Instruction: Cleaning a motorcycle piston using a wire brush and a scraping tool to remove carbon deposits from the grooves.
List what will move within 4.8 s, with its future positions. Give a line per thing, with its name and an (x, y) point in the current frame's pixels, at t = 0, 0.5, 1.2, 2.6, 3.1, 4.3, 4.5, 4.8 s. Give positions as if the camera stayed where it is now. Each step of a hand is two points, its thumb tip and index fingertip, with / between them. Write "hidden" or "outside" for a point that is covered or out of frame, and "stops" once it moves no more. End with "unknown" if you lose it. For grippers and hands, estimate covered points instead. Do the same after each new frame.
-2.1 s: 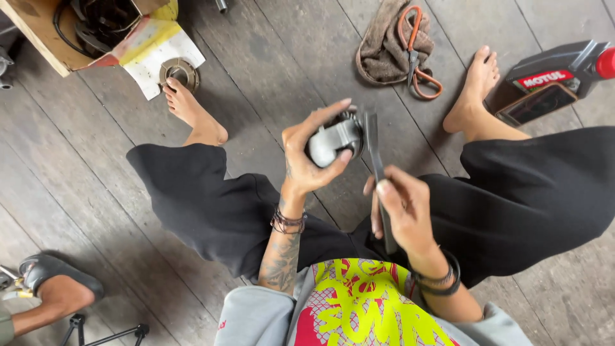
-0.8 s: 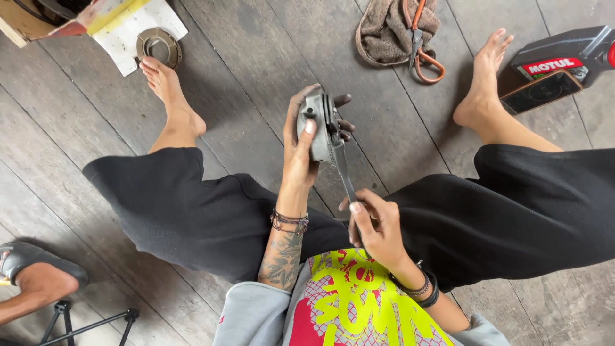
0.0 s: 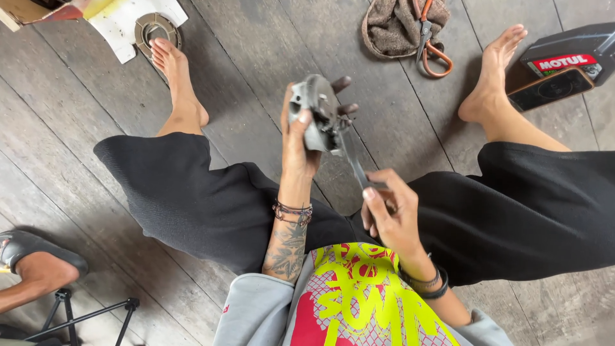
grey metal engine part (piston): (316, 113) (330, 126) (350, 185) (359, 48) (359, 85) (365, 132) (381, 126) (396, 120)
dark wire brush: (359, 175) (377, 164) (436, 204) (480, 35) (460, 87) (517, 92) (514, 103) (563, 65)
left hand: (307, 112)/(311, 82) (324, 125)/(326, 96) (354, 179)/(365, 153) (368, 13)/(363, 6) (365, 55)/(366, 49) (356, 99)/(371, 93) (377, 85)/(396, 88) (385, 71)/(419, 70)
right hand: (370, 191)/(362, 175) (387, 179)/(379, 164) (449, 193)/(448, 182) (489, 41)/(477, 28) (468, 87)/(460, 75) (533, 92)/(565, 77) (517, 103)/(548, 95) (573, 70)/(596, 60)

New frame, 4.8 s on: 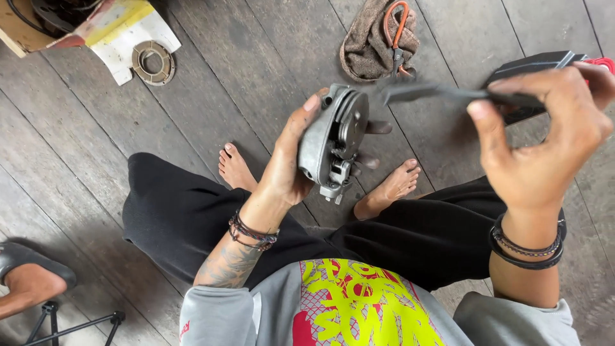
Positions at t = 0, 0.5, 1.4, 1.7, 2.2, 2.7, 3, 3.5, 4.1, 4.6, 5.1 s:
grey metal engine part (piston): (334, 139) (322, 117) (322, 107) (327, 108) (320, 124) (323, 134) (330, 134) (331, 127) (332, 136) (328, 130) (328, 133)
dark wire brush: (461, 95) (376, 114) (356, 142) stops
orange-handled scissors: (398, 54) (398, 54) (407, 55) (432, 23) (401, 164) (382, 159) (415, 144) (415, 165) (423, 158) (404, 171) (402, 170)
left hand: (317, 99)/(354, 97) (300, 77)/(344, 85) (308, 72)/(334, 78) (309, 71)/(345, 75) (304, 102)/(309, 81) (317, 117)/(328, 99) (315, 109)/(325, 92) (317, 111)/(308, 84) (313, 110)/(329, 101) (308, 112)/(294, 91) (311, 115)/(299, 92)
right hand: (474, 99)/(498, 90) (376, 120)/(384, 115) (400, 60)/(409, 58) (419, 28)/(434, 25) (389, 148)/(404, 153) (369, 136)/(383, 145) (391, 119)/(401, 123) (368, 136)/(381, 148) (380, 131)/(380, 137) (358, 145)/(372, 153) (368, 144)/(377, 149)

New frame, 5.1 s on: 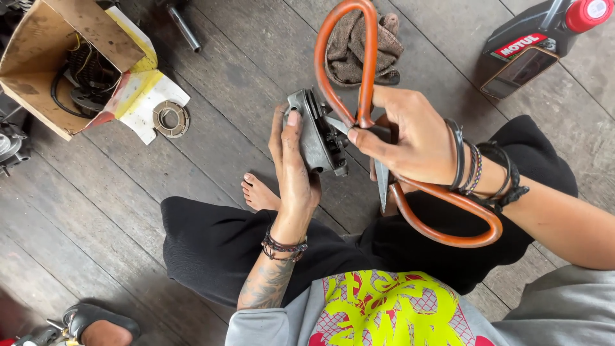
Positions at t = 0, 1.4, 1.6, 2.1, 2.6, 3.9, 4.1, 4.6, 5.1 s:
grey metal engine part (piston): (317, 132) (314, 133) (316, 132) (319, 133) (322, 128) (323, 123) (322, 125) (318, 126) (290, 137)
orange-handled scissors: (371, 136) (374, 122) (375, 136) (371, 131) (373, 129) (384, 128) (378, 137) (374, 163) (387, 169)
left hand: (293, 116)/(285, 103) (288, 116)/(297, 108) (284, 119)/(280, 106) (295, 106)/(281, 102) (302, 100)/(289, 100) (328, 102)/(314, 84) (318, 103)/(317, 87) (305, 134)/(301, 84) (286, 154)/(266, 100)
right hand: (347, 128)/(358, 131) (350, 109)/(358, 112) (349, 128)/(377, 133) (346, 115)/(357, 119) (343, 114)/(337, 106) (352, 121)/(359, 123) (351, 130)/(360, 133) (350, 148)/(355, 148) (362, 173)/(364, 176)

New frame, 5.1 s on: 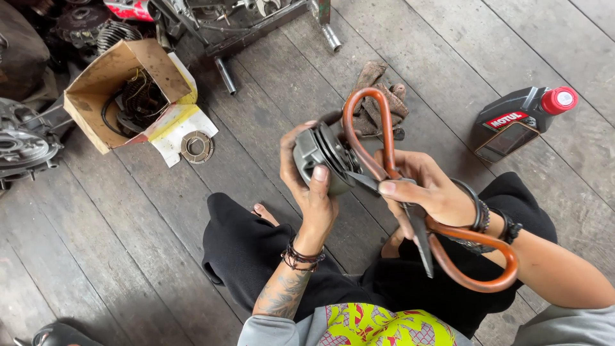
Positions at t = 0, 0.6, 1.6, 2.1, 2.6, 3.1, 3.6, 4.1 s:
grey metal engine part (piston): (324, 157) (332, 174) (328, 169) (310, 164) (331, 177) (317, 166) (326, 175) (327, 191)
orange-handled scissors: (399, 188) (406, 199) (395, 203) (399, 202) (405, 203) (400, 214) (412, 206) (397, 210)
left hand: (321, 167)/(308, 128) (350, 182)/(341, 150) (340, 170)/(331, 144) (315, 158)/(313, 133) (354, 187)/(341, 150) (295, 154)/(317, 135) (319, 171)/(330, 143) (334, 207)/(318, 167)
right hand: (379, 189)/(379, 194) (387, 198)/(411, 200) (376, 198)/(393, 199) (382, 193)/(394, 201) (385, 196)/(395, 199) (380, 214)/(401, 214) (391, 204)/(402, 202) (375, 208)/(387, 211)

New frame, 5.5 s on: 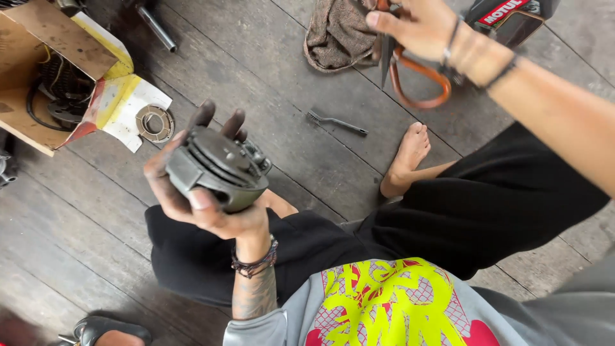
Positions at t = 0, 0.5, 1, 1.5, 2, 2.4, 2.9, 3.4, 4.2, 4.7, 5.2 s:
grey metal engine part (piston): (219, 169) (202, 162) (208, 163) (194, 170) (229, 183) (242, 179) (260, 178) (253, 171) (257, 160) (260, 162) (273, 163)
orange-handled scissors: (391, 24) (380, 77) (359, 74) (390, 36) (341, 152) (347, 177) (342, 174) (346, 173) (373, 131) (350, 144) (365, 142)
left hand: (198, 187)/(188, 145) (172, 177)/(175, 146) (180, 178)/(187, 148) (183, 183)/(187, 139) (234, 209)/(200, 172) (247, 209)/(215, 174) (269, 209)/(230, 173) (254, 198)/(225, 167) (247, 176)/(248, 142) (249, 180)/(251, 145) (265, 182)/(266, 146)
right hand: (369, 17)/(372, 14) (371, 75)/(379, 80) (367, 78)/(363, 76) (366, 49)/(380, 37) (323, 166)/(336, 152) (320, 184)/(336, 174) (312, 180)/(321, 169) (315, 178)/(325, 169) (359, 110)/(365, 133) (342, 127)/(348, 150) (357, 107)/(392, 108)

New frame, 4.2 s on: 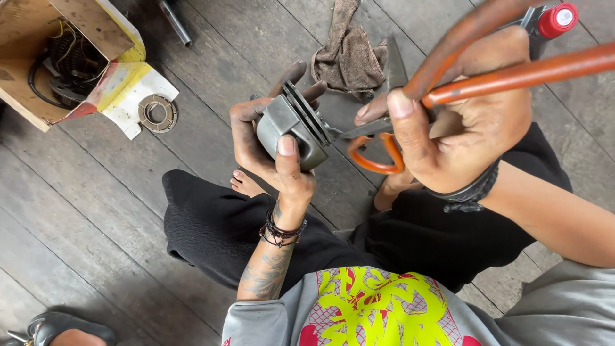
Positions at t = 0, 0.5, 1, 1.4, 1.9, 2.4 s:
grey metal engine part (piston): (293, 127) (297, 128) (309, 132) stops
orange-handled scissors: (408, 111) (385, 121) (406, 114) (390, 117) (410, 112) (396, 113)
left hand: (287, 137)/(284, 112) (289, 140)/(286, 115) (303, 144)/(300, 118) (301, 141)/(299, 118) (305, 139)/(303, 119) (304, 144)/(299, 122)
right hand: (401, 85)/(397, 116) (382, 102)/(381, 129) (406, 77)/(435, 84) (382, 93)/(407, 103) (407, 75)/(407, 106) (389, 80)/(417, 99)

